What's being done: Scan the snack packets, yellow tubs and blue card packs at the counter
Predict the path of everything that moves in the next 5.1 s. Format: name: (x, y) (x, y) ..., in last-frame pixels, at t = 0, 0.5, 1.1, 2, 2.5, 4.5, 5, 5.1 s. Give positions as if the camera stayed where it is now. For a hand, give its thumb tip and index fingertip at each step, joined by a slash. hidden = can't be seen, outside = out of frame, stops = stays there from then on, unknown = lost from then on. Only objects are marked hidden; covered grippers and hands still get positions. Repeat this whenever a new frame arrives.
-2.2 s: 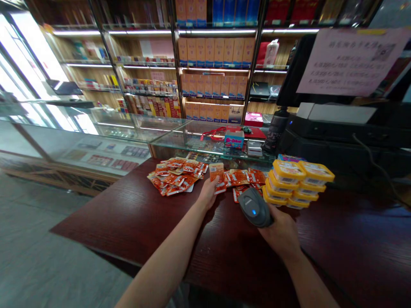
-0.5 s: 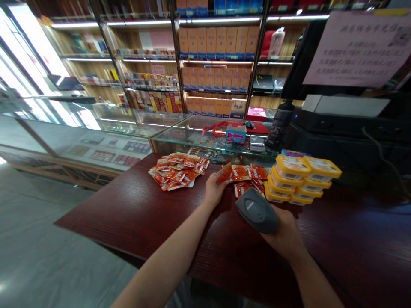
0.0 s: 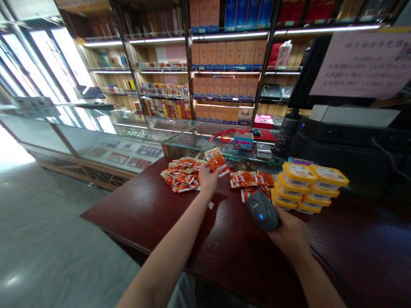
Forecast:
orange snack packet: (203, 173) (174, 169) hidden hidden hidden hidden hidden hidden

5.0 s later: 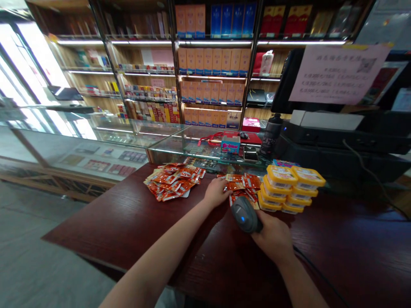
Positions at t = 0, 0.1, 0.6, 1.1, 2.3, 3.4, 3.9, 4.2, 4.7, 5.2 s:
dark gray barcode scanner: (246, 216) (246, 215) (246, 215) (248, 216) (254, 215) (253, 215) (248, 216) stops
orange snack packet: (229, 181) (230, 181) (220, 182) (216, 184) (217, 179) (216, 178) (161, 177) (161, 179) hidden hidden
left hand: (231, 192)/(231, 187) (233, 192)/(233, 190) (215, 182)/(217, 180) (214, 186)/(213, 183) (224, 186)/(221, 183) (224, 184)/(218, 179) (169, 176)/(167, 177) (168, 180)/(169, 180) (219, 187)/(217, 184) (220, 180)/(218, 182)

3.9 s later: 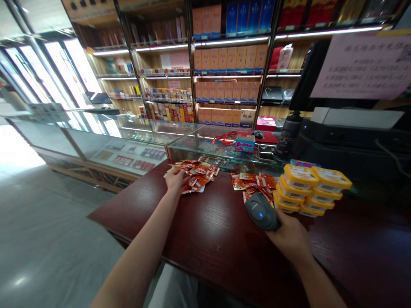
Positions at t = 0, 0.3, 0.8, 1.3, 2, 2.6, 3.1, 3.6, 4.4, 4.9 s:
orange snack packet: (240, 182) (240, 182) (240, 182) (238, 180) (232, 183) (234, 181) (234, 180) (236, 180) (204, 167) (185, 168)
left hand: (186, 170)/(184, 172) (185, 174)/(187, 174) (233, 183)/(231, 181) (233, 177)/(231, 178) (228, 181)/(230, 178) (235, 184)/(231, 180) (235, 184)/(232, 179) (235, 185)/(231, 183) (206, 164)/(205, 165) (186, 168)/(189, 169)
right hand: (266, 223)/(265, 217) (267, 223)/(265, 216) (267, 222)/(265, 215) (269, 223)/(265, 215) (270, 220)/(269, 213) (269, 222)/(266, 209) (268, 225)/(263, 215) stops

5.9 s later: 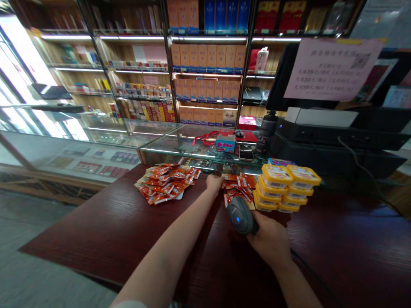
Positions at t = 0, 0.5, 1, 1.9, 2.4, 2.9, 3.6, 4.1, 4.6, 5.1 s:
orange snack packet: (229, 179) (210, 178) (212, 187) (209, 190) (169, 166) (167, 170) hidden hidden hidden hidden
orange snack packet: hidden hidden hidden hidden hidden hidden (236, 182) (236, 179) (233, 183) (207, 177)
left hand: (225, 177)/(225, 181) (202, 173)/(199, 177) (203, 180)/(201, 184) (199, 182)/(198, 184) (164, 160)/(163, 159) (164, 162)/(161, 159) (234, 183)/(234, 185) (235, 176)/(232, 180) (226, 182)/(225, 186) (218, 190)/(214, 185)
right hand: (250, 228)/(247, 220) (249, 229)/(247, 220) (246, 235)/(242, 226) (248, 229)/(246, 219) (248, 227)/(246, 221) (247, 227)/(245, 220) (252, 223)/(252, 219) stops

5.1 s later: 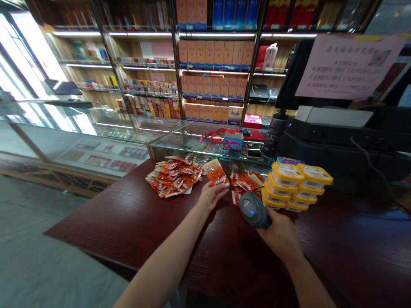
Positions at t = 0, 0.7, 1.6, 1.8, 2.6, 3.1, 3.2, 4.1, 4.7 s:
orange snack packet: (216, 173) (222, 179) (209, 164) (189, 162) (185, 169) hidden hidden hidden hidden
left hand: (226, 185)/(222, 181) (231, 186)/(230, 184) (207, 169)/(206, 170) (184, 164)/(185, 164) (179, 171)/(179, 172) (188, 172)/(187, 172) (191, 172)/(190, 172) (211, 178)/(215, 172) (187, 173)/(185, 172)
right hand: (259, 221)/(258, 213) (258, 227)/(253, 221) (258, 220)/(257, 213) stops

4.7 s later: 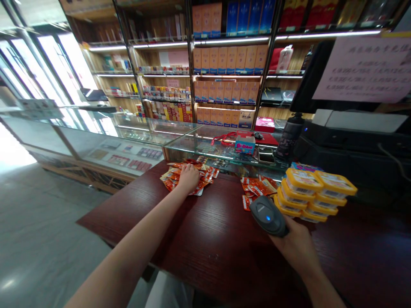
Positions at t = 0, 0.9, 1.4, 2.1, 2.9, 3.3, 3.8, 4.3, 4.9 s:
dark gray barcode scanner: (269, 216) (273, 213) (276, 209) (280, 208) (271, 220) (273, 216) (271, 215) (269, 217) (267, 218)
orange snack packet: (267, 186) (267, 186) (261, 182) (261, 195) (237, 184) (236, 187) (221, 178) (180, 186) (179, 182)
left hand: (199, 174)/(197, 173) (232, 185)/(232, 181) (259, 192)/(255, 184) (257, 192)/(253, 191) (228, 179)/(227, 181) (227, 181)/(227, 183) (211, 177)/(210, 178) (179, 188)/(176, 188) (180, 184)/(178, 181)
right hand: (269, 227)/(268, 219) (276, 222)/(278, 218) (277, 221)/(279, 217) (278, 219)/(280, 214) (268, 231)/(265, 219) (270, 228)/(269, 217) (269, 226)/(270, 217) stops

